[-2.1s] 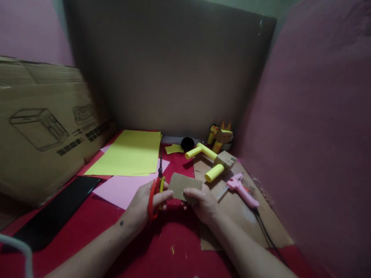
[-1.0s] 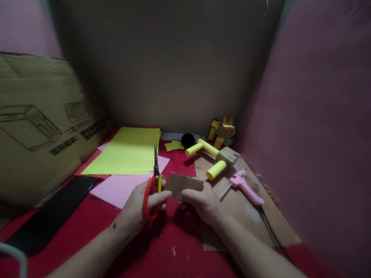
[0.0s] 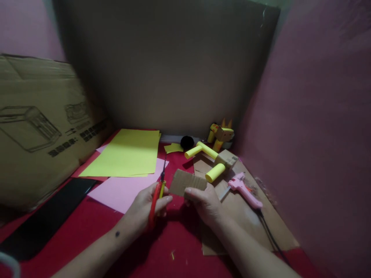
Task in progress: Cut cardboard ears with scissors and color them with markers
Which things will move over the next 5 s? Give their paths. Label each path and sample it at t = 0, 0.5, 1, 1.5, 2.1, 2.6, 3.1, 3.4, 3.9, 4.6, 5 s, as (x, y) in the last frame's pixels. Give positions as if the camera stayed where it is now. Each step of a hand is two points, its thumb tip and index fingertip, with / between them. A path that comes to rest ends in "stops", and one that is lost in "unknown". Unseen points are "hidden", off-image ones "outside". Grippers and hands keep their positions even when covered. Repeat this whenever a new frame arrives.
red and yellow handled scissors: (160, 190) (165, 198) (167, 200) (168, 201) (169, 201) (170, 200) (171, 200) (171, 199) (171, 201) stops
corrugated cardboard piece: (188, 184) (203, 169) (199, 172) (199, 172) (196, 174) (196, 173) (197, 174) (197, 174) (196, 174) (194, 178) (193, 179)
left hand: (173, 196)/(167, 196) (167, 203)/(162, 209) (168, 205)/(164, 212) (170, 206)/(166, 213) (171, 206)/(167, 214) (172, 207)/(168, 214) (169, 207)/(167, 214) (170, 208)/(168, 215) (171, 209)/(166, 216) (174, 209)/(168, 219) (174, 208)/(168, 216)
right hand: (186, 191)/(187, 187) (201, 174)/(203, 172) (197, 177)/(198, 175) (196, 179)/(197, 176) (193, 180)/(194, 178) (193, 180)/(194, 177) (192, 180)/(193, 177) (191, 181)/(193, 177) (192, 181)/(194, 178) (189, 185)/(192, 181) (187, 188)/(189, 185)

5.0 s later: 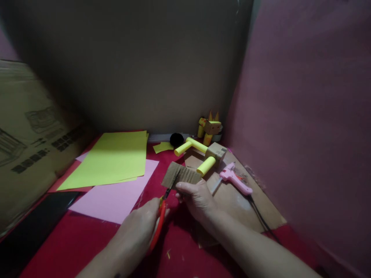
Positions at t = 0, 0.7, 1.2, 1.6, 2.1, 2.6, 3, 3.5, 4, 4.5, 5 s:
red and yellow handled scissors: (163, 203) (162, 205) (158, 201) (148, 187) (151, 198) (157, 205) (158, 207) (157, 206) (159, 206) (161, 208) (161, 208)
corrugated cardboard piece: (182, 176) (179, 181) (179, 183) (174, 186) (180, 168) (180, 168) (178, 171) (178, 171) (179, 171) (181, 172) (179, 174)
left hand: (167, 208)/(161, 217) (168, 211)/(161, 220) (171, 206)/(162, 217) (167, 193)/(158, 193) (160, 203)/(151, 210) (159, 211)/(157, 220) (159, 212)/(157, 222) (157, 212)/(156, 221) (160, 210)/(157, 220) (158, 215)/(158, 224) (162, 211)/(160, 221)
right hand: (177, 186)/(178, 183) (173, 191)/(174, 186) (170, 192)/(171, 190) (175, 192)/(172, 189) (183, 179)/(185, 177) (181, 177)/(182, 172) (178, 179)/(178, 173) (178, 179)/(178, 173) (178, 180)/(179, 174) (181, 174)/(180, 172) (178, 176)/(177, 175)

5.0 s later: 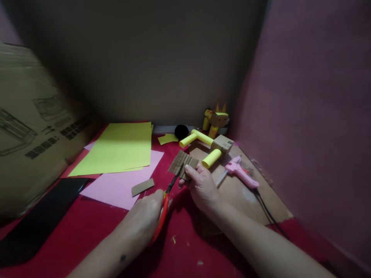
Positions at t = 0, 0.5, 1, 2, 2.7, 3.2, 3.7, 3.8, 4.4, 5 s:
red and yellow handled scissors: (166, 197) (168, 194) (167, 195) (167, 195) (168, 193) (169, 191) (164, 193) (160, 191) (154, 239) (115, 186)
corrugated cardboard piece: (184, 164) (181, 168) (180, 169) (180, 169) (181, 167) (182, 169) (183, 171) (184, 171) (106, 182) (106, 182)
small cardboard ear piece: hidden hidden hidden hidden hidden hidden (169, 167) (167, 171) (153, 197) (159, 190)
left hand: (167, 200)/(165, 209) (172, 196)/(170, 206) (169, 199)/(166, 211) (166, 205)/(166, 207) (168, 202)/(169, 207) (174, 191)/(171, 204) (175, 195)/(170, 200) (173, 196)/(167, 206) (178, 229)/(165, 257) (119, 191)/(113, 190)
right hand: (183, 166)/(182, 166) (181, 169)/(180, 169) (180, 170)/(179, 170) (180, 170)/(178, 170) (180, 169)/(179, 169) (178, 170)/(178, 172) (176, 174)/(177, 173) (180, 171)/(181, 173) (111, 168)/(108, 165) (170, 187)/(158, 188)

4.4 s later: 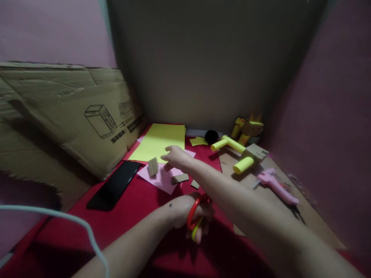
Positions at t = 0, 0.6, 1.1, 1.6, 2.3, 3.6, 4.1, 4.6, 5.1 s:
red and yellow handled scissors: (197, 216) (161, 171) (191, 159) (197, 165) (192, 161) (197, 168) (196, 177) (194, 181) (196, 182)
small cardboard ear piece: (195, 184) (195, 181) (209, 170) (216, 168) (210, 178) (218, 175) (221, 174) stops
left hand: (217, 215)/(207, 232) (163, 176)/(159, 174) (205, 172)/(197, 166) (212, 177)/(205, 175) (209, 170)/(199, 166) (212, 178)/(204, 175) (205, 182)/(197, 186) (193, 188)/(188, 190) (195, 193)/(191, 191)
right hand: (163, 156)/(160, 154) (202, 182)/(192, 180) (210, 173)/(208, 172) (216, 169)/(214, 172) (211, 176)/(212, 177) (211, 181)/(215, 178) (216, 176)/(214, 176) (217, 173)/(216, 179) (216, 173)/(215, 180)

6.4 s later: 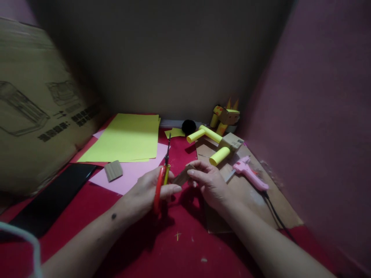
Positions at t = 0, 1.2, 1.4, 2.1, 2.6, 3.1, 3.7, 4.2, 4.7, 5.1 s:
red and yellow handled scissors: (164, 173) (161, 171) (159, 178) (166, 182) (166, 183) (165, 184) (166, 184) (166, 185) (157, 167) (154, 164)
small cardboard ear piece: (183, 176) (195, 162) (197, 162) (194, 166) (194, 167) (194, 168) (193, 169) (192, 171) (190, 169) (180, 180)
left hand: (181, 184)/(172, 185) (166, 181)/(161, 183) (159, 186)/(152, 191) (162, 192)/(157, 195) (164, 193)/(156, 196) (162, 193)/(158, 196) (165, 195)/(160, 195) (166, 195)/(162, 195) (170, 178)/(162, 180) (176, 173)/(169, 170)
right hand: (188, 172)/(189, 168) (195, 164)/(197, 164) (197, 163)/(197, 160) (193, 168)/(193, 166) (194, 167)/(195, 166) (192, 168)/(194, 168) (190, 171)/(193, 170) (189, 173)/(191, 172) (188, 172)/(190, 171) (179, 184)/(184, 184)

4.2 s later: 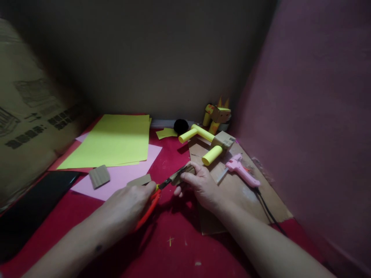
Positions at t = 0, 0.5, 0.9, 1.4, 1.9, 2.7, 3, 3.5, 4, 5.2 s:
red and yellow handled scissors: (158, 189) (146, 171) (143, 168) (161, 183) (164, 185) (164, 186) stops
small cardboard ear piece: (183, 173) (181, 171) (171, 184) (185, 163) (183, 166) (183, 166) (184, 166) (181, 169) (180, 170) (178, 174)
left hand: (157, 199)/(154, 199) (161, 182)/(152, 185) (166, 176)/(159, 174) (160, 190)/(158, 197) (160, 196)/(160, 199) (158, 198)/(158, 199) stops
right hand: (180, 175)/(183, 174) (180, 174)/(181, 173) (170, 188)/(175, 187) (182, 166)/(188, 167) (180, 169)/(183, 168) (181, 169)/(183, 169) (181, 169)/(184, 169) (179, 173)/(182, 172) (178, 174)/(181, 174) (177, 177)/(180, 176)

